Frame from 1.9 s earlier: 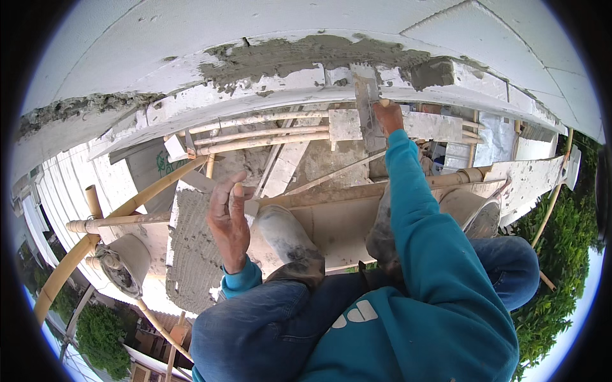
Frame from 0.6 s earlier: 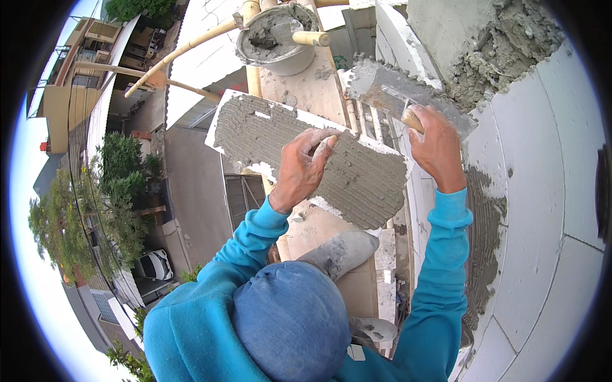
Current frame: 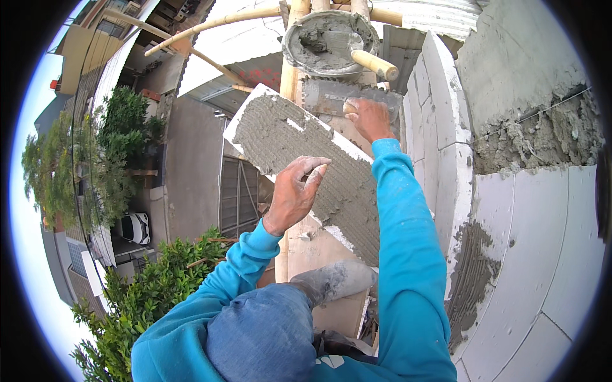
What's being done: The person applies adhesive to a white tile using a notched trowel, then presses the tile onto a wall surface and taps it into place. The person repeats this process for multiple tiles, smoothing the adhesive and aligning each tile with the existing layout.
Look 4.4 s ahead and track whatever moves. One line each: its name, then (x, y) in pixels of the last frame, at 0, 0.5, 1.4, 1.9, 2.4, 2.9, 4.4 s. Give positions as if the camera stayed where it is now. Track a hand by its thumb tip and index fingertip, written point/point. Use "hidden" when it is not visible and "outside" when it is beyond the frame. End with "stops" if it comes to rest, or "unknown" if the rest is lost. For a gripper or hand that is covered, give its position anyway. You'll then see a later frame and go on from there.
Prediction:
notched trowel with wooden handle: (346, 103) (360, 104) stops
pointed trowel with wooden handle: (354, 53) (345, 46) (347, 46) (345, 54) (448, 117) (432, 306) (443, 268)
left hand: (324, 169)/(325, 161) (312, 86)/(300, 86) (313, 62)/(309, 60) (311, 62)/(307, 63) (301, 60)/(300, 61) (291, 52)/(293, 56) unknown
right hand: (349, 114)/(351, 107) (359, 58)/(372, 64) (383, 36)/(384, 28) (374, 74)/(381, 72) (449, 167)/(464, 146) (415, 329)/(427, 326) (427, 295)/(439, 287)

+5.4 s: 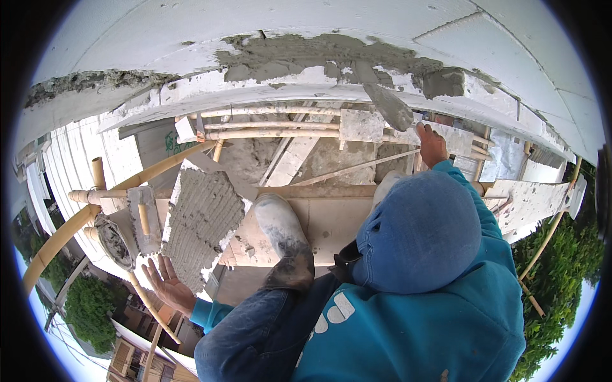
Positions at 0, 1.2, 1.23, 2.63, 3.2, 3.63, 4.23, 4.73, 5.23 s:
pointed trowel with wooden handle: (394, 111) (418, 120) (420, 119) (327, 95) (306, 84) (284, 83) (272, 96) (127, 147) (109, 235)
left hand: (148, 271)/(144, 265) (139, 253)/(135, 243) (139, 253)/(136, 243) (145, 269)/(141, 257) (146, 267)/(143, 256) (150, 275)/(147, 263) (146, 275)/(146, 263) (147, 267)/(151, 265) (133, 249)/(136, 252)
right hand: (425, 141)/(420, 126) (419, 153)/(430, 148) (420, 152)/(430, 148) (350, 131)/(357, 115) (337, 115)/(337, 95) (313, 111)/(316, 97) (308, 118)/(305, 98) (165, 120)/(146, 113) (99, 223)/(99, 220)

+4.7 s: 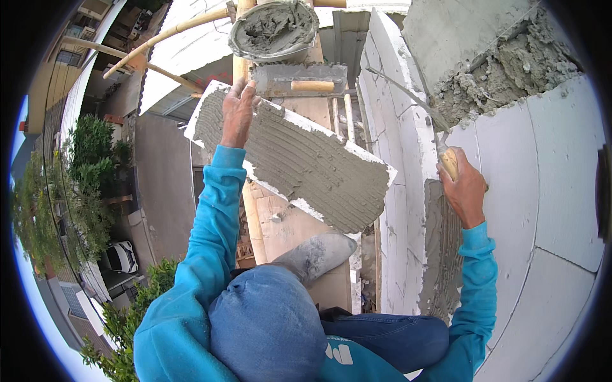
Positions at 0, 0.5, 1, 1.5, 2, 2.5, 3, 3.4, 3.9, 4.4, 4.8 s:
pointed trowel with wooden handle: (421, 105) (296, 26) (307, 35) (456, 260) (412, 281) (414, 277) (401, 318) (401, 311) (400, 296) (399, 271) (403, 226)
left hand: (252, 82)/(243, 80) (263, 53)/(252, 53) (261, 54)/(246, 55) (254, 51)/(256, 48) (234, 51)/(231, 42) (269, 66)/(264, 57) (291, 64)/(287, 56) (296, 66)/(296, 54) (293, 69)/(290, 54) (290, 82)/(284, 63) (273, 99)/(267, 81)
right hand: (444, 168)/(453, 146) (319, 18)/(320, 16) (344, 66)/(346, 48) (445, 289)/(461, 285) (392, 300)/(389, 303) (395, 292)/(391, 295) (384, 328)/(374, 326) (382, 320)/(371, 318) (377, 308)/(373, 310) (388, 294)/(380, 297) (398, 251)/(389, 258)

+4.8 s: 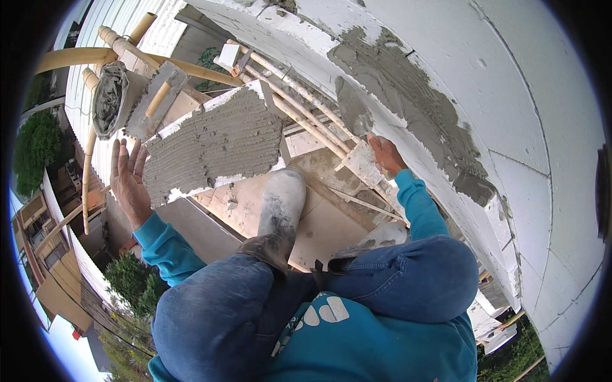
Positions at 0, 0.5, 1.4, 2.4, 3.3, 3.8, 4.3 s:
pointed trowel with wooden handle: (354, 111) (338, 77) (435, 183) (161, 30) (112, 92) (342, 96) (294, 135)
left hand: (120, 152)/(119, 142) (121, 153)/(121, 142) (127, 122)/(129, 112) (133, 175)/(131, 178) (119, 134)/(113, 131) (134, 185)/(129, 193) (192, 190)/(200, 187)
right hand: (369, 136)/(372, 149) (354, 93)/(359, 111) (425, 203)/(415, 211) (216, 11)/outside (143, 68)/(130, 64) (379, 142)/(385, 118) (324, 174)/(329, 156)

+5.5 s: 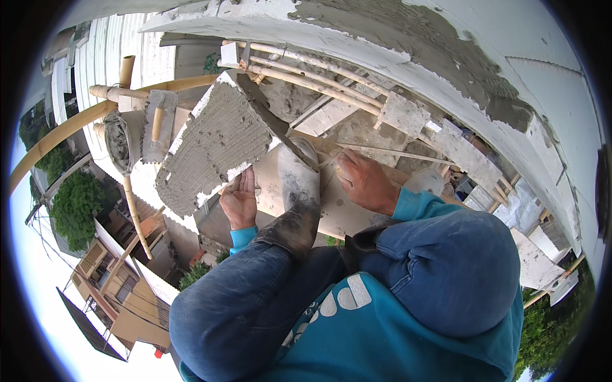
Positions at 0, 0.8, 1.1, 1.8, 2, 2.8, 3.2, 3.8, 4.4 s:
pointed trowel with wooden handle: (292, 145) (269, 106) (279, 128) (287, 111) (287, 118) (273, 117) (276, 127) (260, 93) (293, 75)
right hand: (342, 178)/(335, 154) (307, 143)/(309, 118) (314, 157)/(311, 128) (336, 144)/(332, 117) (334, 158)/(330, 135) (309, 157)/(311, 139) (314, 170)/(313, 144) (298, 124)/(296, 104) (335, 103)/(331, 79)

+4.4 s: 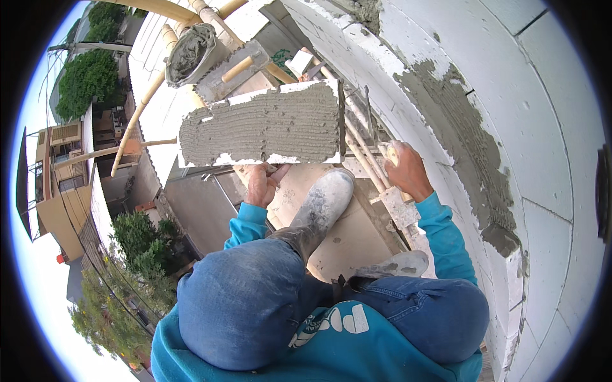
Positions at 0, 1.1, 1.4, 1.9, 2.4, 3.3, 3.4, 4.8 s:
pointed trowel with wooden handle: (371, 121) (200, 54) (200, 54) (200, 54) (200, 54) (200, 54) (200, 54) hidden
thick white tile coated with adhesive: (263, 126) (278, 140) (270, 139) (276, 132) (288, 142) (415, 173) (419, 173) (467, 153)
left hand: (270, 166)/(273, 156) (178, 176)/(189, 177) (179, 173)/(187, 162) (178, 163)/(184, 160) (174, 171)/(182, 164) (304, 56)/(310, 55) (316, 51)/(319, 51) (395, 36)/(379, 32)
right hand: (388, 162)/(395, 144) (373, 64)/(375, 71) (359, 114)/(348, 116) (365, 114)/(347, 113) (393, 133)/(372, 132) (458, 269)/(450, 255) (461, 265)/(452, 250) (495, 211)/(480, 219)

